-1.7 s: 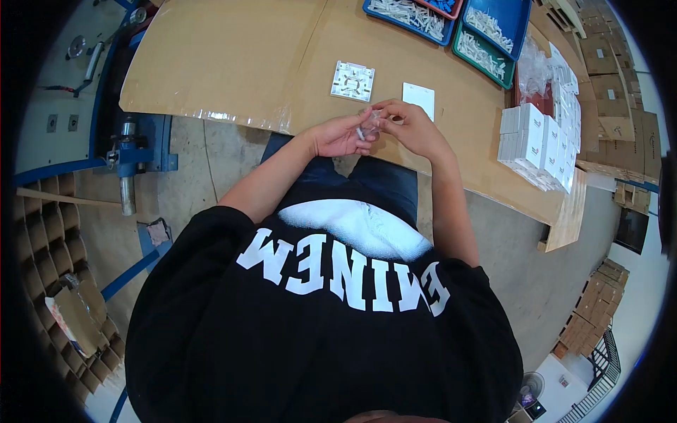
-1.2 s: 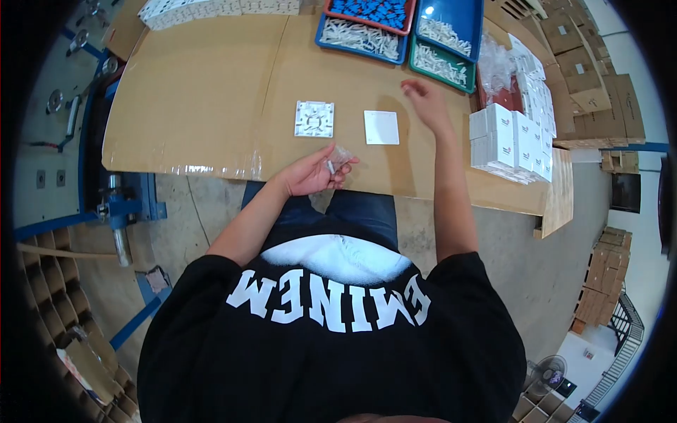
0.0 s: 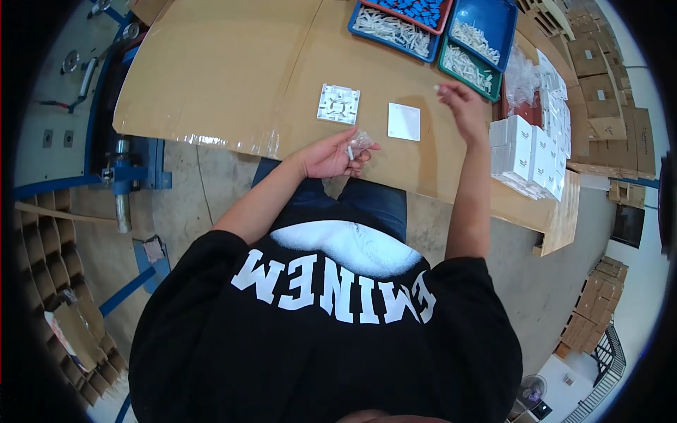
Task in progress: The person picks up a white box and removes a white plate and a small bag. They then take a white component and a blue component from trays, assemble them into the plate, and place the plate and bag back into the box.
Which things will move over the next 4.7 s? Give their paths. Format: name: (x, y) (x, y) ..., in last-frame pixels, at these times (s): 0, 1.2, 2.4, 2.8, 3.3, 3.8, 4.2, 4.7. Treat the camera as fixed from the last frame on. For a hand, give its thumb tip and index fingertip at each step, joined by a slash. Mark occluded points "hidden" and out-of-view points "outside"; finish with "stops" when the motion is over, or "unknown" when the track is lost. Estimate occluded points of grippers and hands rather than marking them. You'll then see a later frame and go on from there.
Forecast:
small white plastic piece: (437, 89) (354, 139) hidden hidden hidden hidden hidden hidden
small white plastic piece: hidden hidden hidden hidden hidden hidden (491, 43) (377, 127)
right hand: (443, 90)/(439, 85) (358, 139)/(353, 149) (479, 44)/(476, 44) (471, 44)/(474, 44) (469, 42)/(473, 43) (467, 40)/(470, 43) (488, 35)/(488, 36) (376, 129)/(376, 125)

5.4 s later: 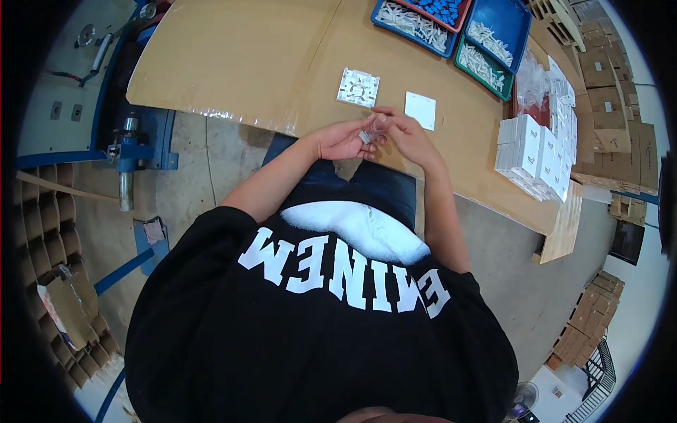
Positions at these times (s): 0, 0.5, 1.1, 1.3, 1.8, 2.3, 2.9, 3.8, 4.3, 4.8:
thin white plastic stick: hidden hidden hidden hidden hidden hidden hidden (444, 25) (401, 109) (378, 119)
left hand: (371, 117)/(384, 130) (372, 109)/(395, 136) (376, 109)/(398, 137) (378, 109)/(399, 137) (378, 108)/(400, 136) (379, 110)/(401, 136) (379, 111)/(400, 137) (375, 109)/(396, 131) (367, 105)/(393, 125) (368, 110)/(384, 124)
right hand: (381, 121)/(373, 125) (416, 75)/(411, 76) (414, 25)/(426, 20) (411, 21)/(414, 14) (403, 22)/(412, 20) (379, 16)/outside (442, 35)/(438, 28) (444, 25)/(444, 23) (416, 115)/(415, 110) (382, 121)/(381, 117)

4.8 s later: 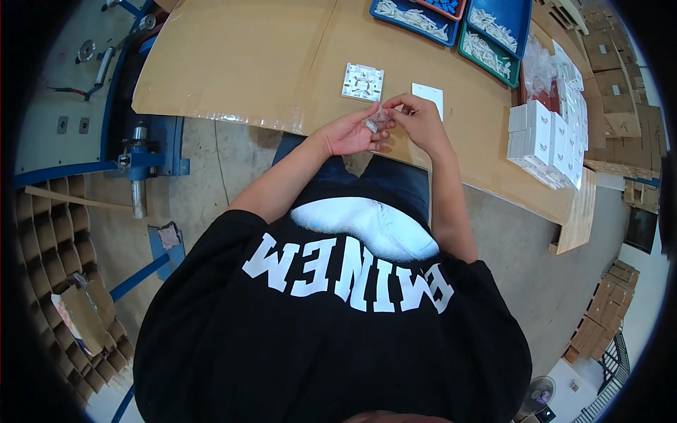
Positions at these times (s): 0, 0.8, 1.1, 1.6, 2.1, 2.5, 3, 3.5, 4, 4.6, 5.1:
small clear plastic bag: (378, 119) (385, 101) (384, 102) (384, 100) (384, 98) (377, 99) (379, 102) (379, 106) (380, 102) (375, 94) (387, 104)
left hand: (374, 103)/(391, 117) (379, 96)/(390, 103) (377, 90)/(387, 93) (372, 86)/(375, 86) (374, 87)/(376, 84) (369, 85)/(368, 83) (372, 88)/(371, 88) (377, 97)/(378, 92) (379, 98)/(379, 94) (356, 77)/(370, 86) (368, 100)/(375, 98)
right hand: (389, 114)/(387, 110) (417, 103)/(417, 101) (401, 105)/(399, 99) (409, 99)/(406, 95) (401, 96)/(397, 90) (396, 96)/(393, 90) (394, 96)/(391, 96) (391, 101)/(390, 98) (387, 102)/(387, 98) (390, 106)/(388, 103) (391, 112)/(395, 101)

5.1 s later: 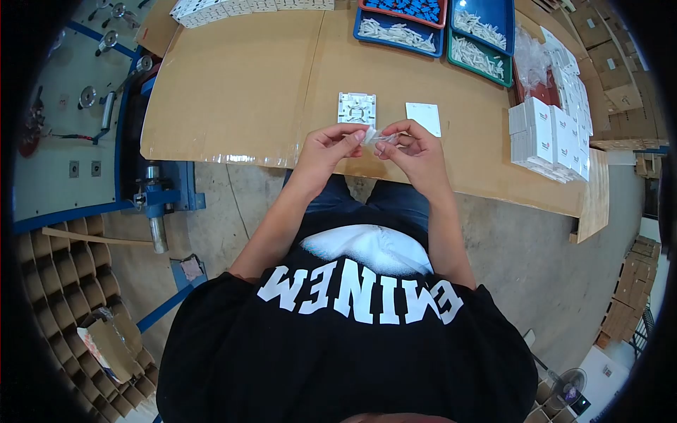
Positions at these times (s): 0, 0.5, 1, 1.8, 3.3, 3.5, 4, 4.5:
small clear plastic bag: (378, 136) (374, 139) (373, 140) (367, 139) (354, 118) (356, 119) stops
left hand: (359, 135)/(366, 131) (358, 135)/(362, 129) (359, 144)/(361, 131) (362, 147)/(367, 132) (352, 133)/(348, 117) (354, 133)/(350, 117) (357, 135)/(351, 120) (359, 139)/(349, 101)
right hand: (382, 144)/(385, 132) (380, 148)/(378, 131) (382, 154)/(376, 131) (379, 146)/(373, 134) (370, 118)/(369, 116) (372, 121)/(371, 121) (374, 122)/(375, 121) (399, 135)/(397, 131)

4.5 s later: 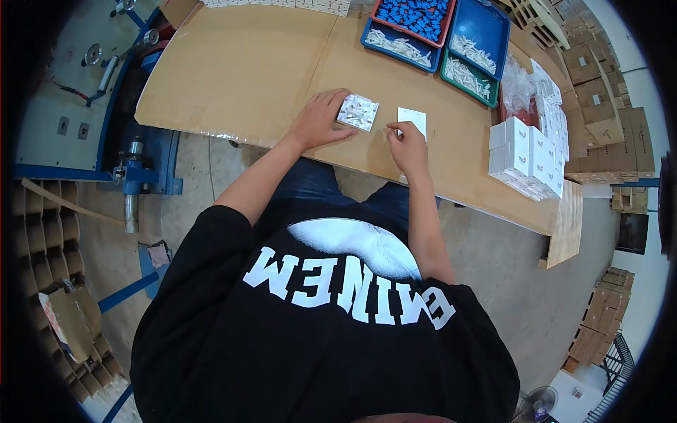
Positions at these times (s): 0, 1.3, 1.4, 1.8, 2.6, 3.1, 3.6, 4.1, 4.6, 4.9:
small blue connector: hidden hidden hidden hidden hidden outside (452, 1) (386, 104) (348, 101) (347, 101)
left hand: (354, 130)/(350, 95) (354, 132)/(356, 115) (354, 133)/(357, 116) (358, 131)/(354, 92) (359, 117)/(346, 91) (357, 121)/(343, 94) (358, 129)/(345, 91) (356, 138)/(342, 95) (355, 132)/(340, 92) (355, 130)/(340, 93)
right hand: (390, 132)/(389, 129) (370, 130)/(373, 125) (372, 129)/(373, 125) (402, 80)/(402, 75) outside outside (462, 5)/outside (391, 101)/(387, 94) (349, 109)/(350, 97) (349, 107)/(348, 95)

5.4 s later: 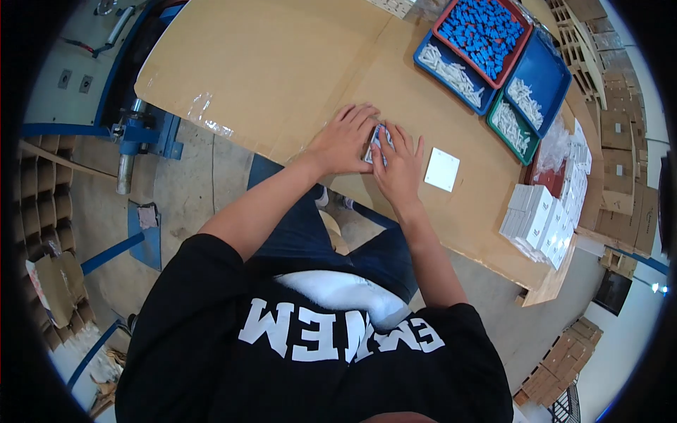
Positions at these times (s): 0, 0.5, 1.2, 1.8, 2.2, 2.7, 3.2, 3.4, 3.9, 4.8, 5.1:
small clear plastic bag: (385, 151) (385, 151) (386, 139) (382, 174) (382, 179) (392, 187) hidden hidden hidden hidden hidden
white square plastic box base: (379, 145) (389, 146) (384, 143) (386, 176) (386, 181) (394, 187) (384, 187) (383, 189) (385, 199) stops
white square cover plate: (442, 169) (442, 170) (457, 206) (448, 204) (453, 208) (452, 212) (401, 209) (398, 211) (399, 211) stops
small blue connector: (380, 130) (383, 130) (382, 132) (405, 177) (409, 184) (416, 190) hidden hidden hidden hidden hidden
left hand: (376, 162)/(377, 122) (384, 169)/(381, 119) (388, 162)/(382, 122) (371, 171)/(404, 162) (369, 174)/(406, 162) (382, 175)/(412, 169) (374, 173)/(407, 182) (375, 176)/(404, 183) (385, 181)/(408, 189) (387, 184)/(412, 193) (382, 183)/(409, 188)
right hand: (376, 146)/(380, 131) (431, 180)/(459, 187) (472, 210)/(473, 201) (477, 215)/(472, 185) (487, 214)/(471, 183) (484, 219)/(468, 186) (373, 229)/(406, 194) (372, 232)/(400, 198) (372, 234)/(398, 203) (370, 237)/(395, 205) (369, 236)/(389, 202)

